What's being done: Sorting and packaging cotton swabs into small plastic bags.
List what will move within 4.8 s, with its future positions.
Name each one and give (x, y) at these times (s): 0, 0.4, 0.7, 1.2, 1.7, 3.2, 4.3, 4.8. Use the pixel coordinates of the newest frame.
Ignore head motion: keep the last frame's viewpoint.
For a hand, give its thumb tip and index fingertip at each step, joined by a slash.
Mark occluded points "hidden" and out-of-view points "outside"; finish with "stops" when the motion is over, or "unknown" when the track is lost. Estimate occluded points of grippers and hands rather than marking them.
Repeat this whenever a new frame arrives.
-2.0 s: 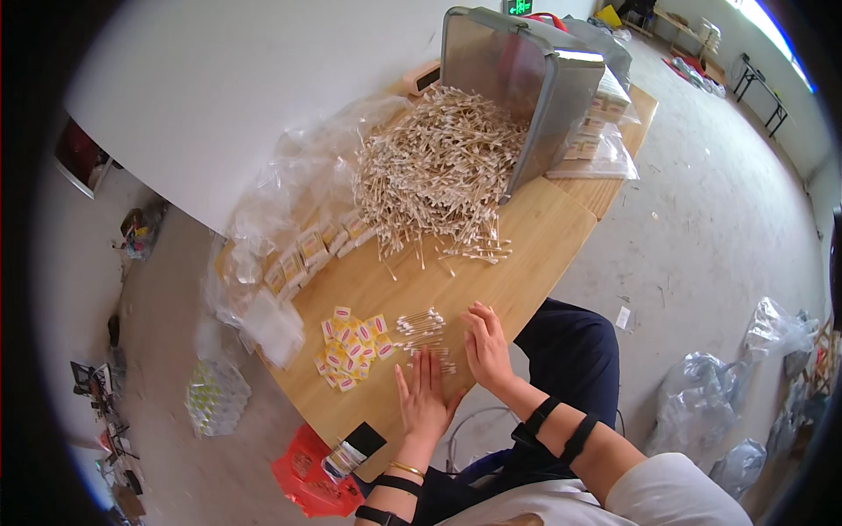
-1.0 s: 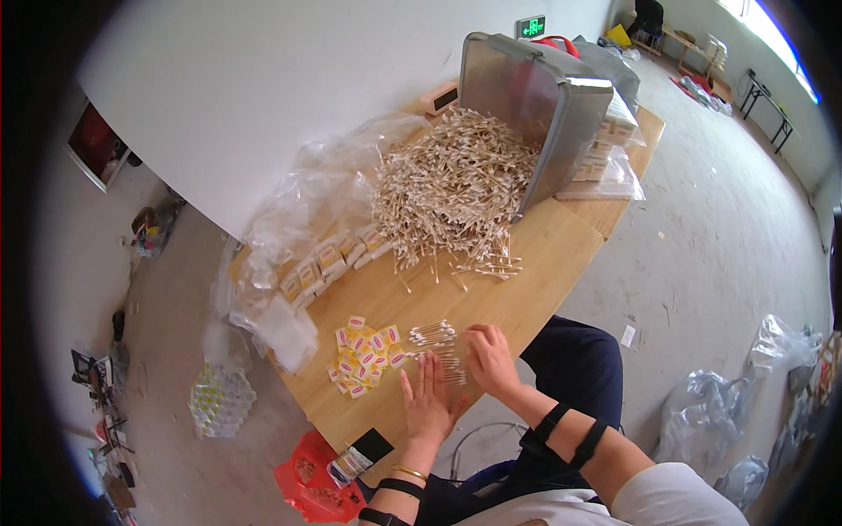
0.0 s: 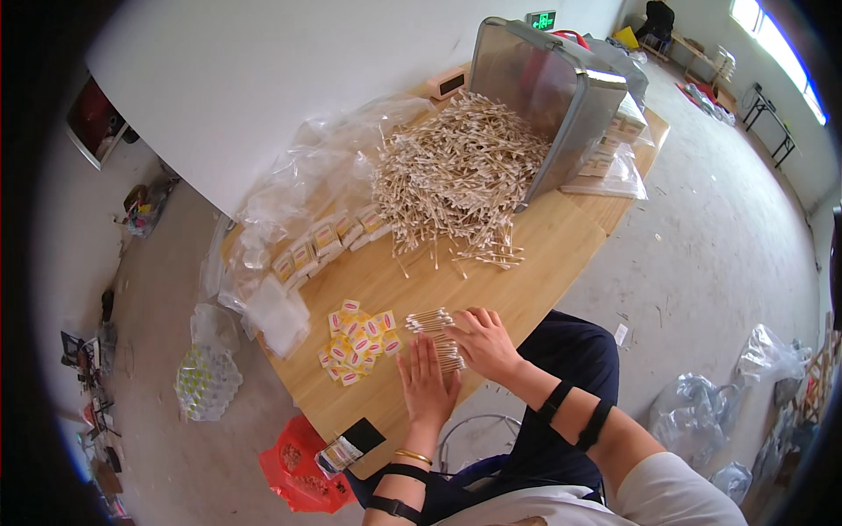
right hand: (462, 346)/(449, 333) (454, 341)/(445, 326) (457, 345)/(446, 331) (447, 322)/(441, 312) (440, 305)/(442, 305) unknown

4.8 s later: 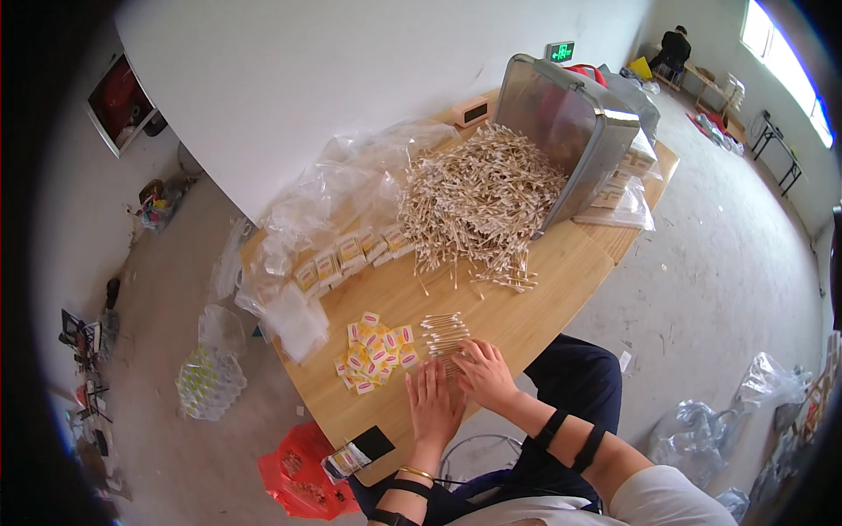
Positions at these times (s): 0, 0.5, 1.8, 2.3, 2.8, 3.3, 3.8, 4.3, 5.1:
right hand: (459, 378)/(454, 357) (464, 371)/(457, 353) (470, 392)/(467, 361) (452, 401)/(458, 356) (450, 401)/(460, 354) (458, 391)/(465, 350) (454, 399)/(458, 357) (448, 398)/(458, 354) (445, 397)/(457, 353)

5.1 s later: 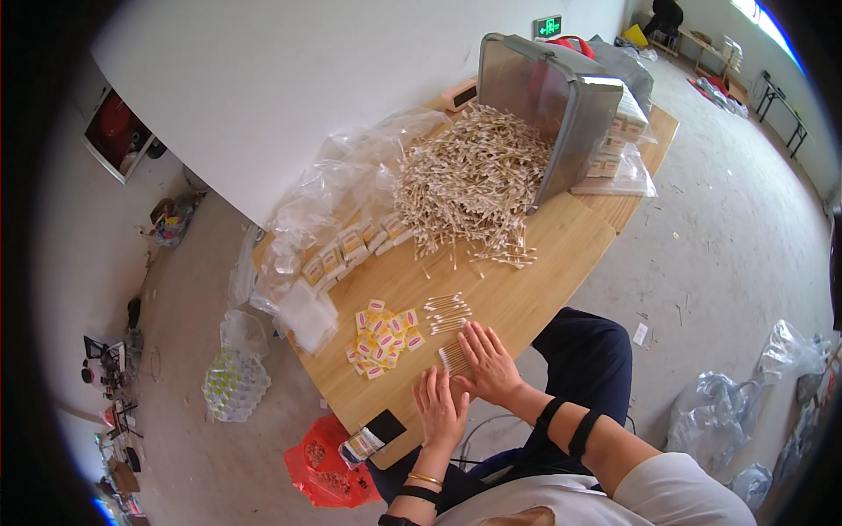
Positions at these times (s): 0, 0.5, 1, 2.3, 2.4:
left hand: (466, 395)/(445, 372) (467, 390)/(441, 367) (467, 385)/(440, 362) (465, 382)/(436, 355) (455, 387)/(425, 360)

